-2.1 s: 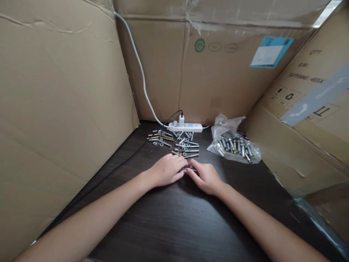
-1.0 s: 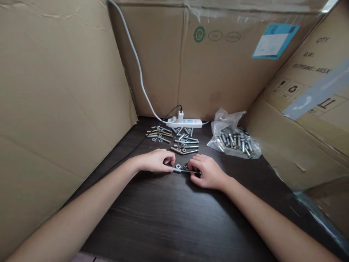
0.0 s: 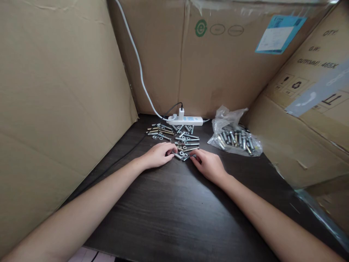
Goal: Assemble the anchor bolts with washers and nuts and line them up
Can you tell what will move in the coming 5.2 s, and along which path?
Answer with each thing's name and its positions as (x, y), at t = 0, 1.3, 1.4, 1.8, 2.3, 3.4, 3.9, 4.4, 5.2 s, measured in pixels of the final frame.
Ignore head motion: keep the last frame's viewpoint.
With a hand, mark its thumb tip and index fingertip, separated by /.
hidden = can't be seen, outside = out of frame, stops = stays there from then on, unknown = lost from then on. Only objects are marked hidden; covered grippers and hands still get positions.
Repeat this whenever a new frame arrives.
silver anchor bolt with sleeve: hidden hidden hidden hidden (230, 141) (194, 151) (192, 155) (192, 160) (191, 161)
left hand: (173, 155)/(177, 155) (172, 151)/(174, 151) (171, 152)/(173, 151) (171, 152)/(174, 152) (171, 152)/(174, 152) (185, 160)/(184, 152) (187, 159)/(186, 155) (186, 162)/(188, 158) (186, 161)/(188, 160)
right hand: (193, 158)/(191, 157) (231, 141)/(231, 138) (227, 142)/(228, 141) (227, 142)/(223, 140) (226, 142)/(229, 143) (203, 144)/(206, 154) (198, 151)/(201, 161) (189, 162)/(191, 166) (189, 164)/(190, 166)

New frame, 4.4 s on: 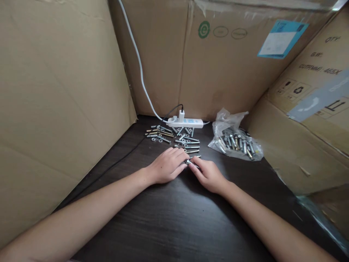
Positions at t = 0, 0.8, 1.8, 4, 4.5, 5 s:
left hand: (186, 166)/(188, 162) (187, 166)/(189, 164) (187, 167)/(190, 164) (188, 167)/(183, 168) stops

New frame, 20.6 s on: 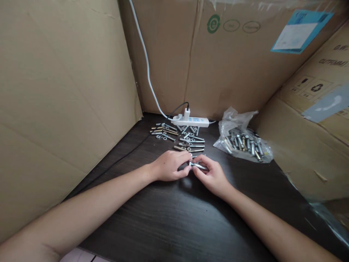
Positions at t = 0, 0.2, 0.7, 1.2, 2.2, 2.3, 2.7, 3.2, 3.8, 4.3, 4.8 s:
silver hex nut: (190, 164) (190, 163) (190, 162) (187, 159) (160, 156) (164, 163) (183, 170) stops
left hand: (189, 168)/(189, 166) (189, 167)/(189, 167) (192, 167)/(190, 167) (188, 162)/(182, 165) (162, 161)/(158, 161) (166, 167)/(162, 167) (182, 172)/(181, 171) (190, 173)/(194, 167) (189, 169)/(191, 165) stops
right hand: (193, 169)/(194, 168) (193, 169)/(194, 168) (193, 169)/(194, 168) (194, 169)/(194, 167) (193, 169)/(194, 167) (193, 169)/(194, 167) (192, 170)/(191, 169) (192, 169)/(191, 170) (193, 167)/(190, 168) (192, 167)/(186, 165) (193, 167)/(187, 163)

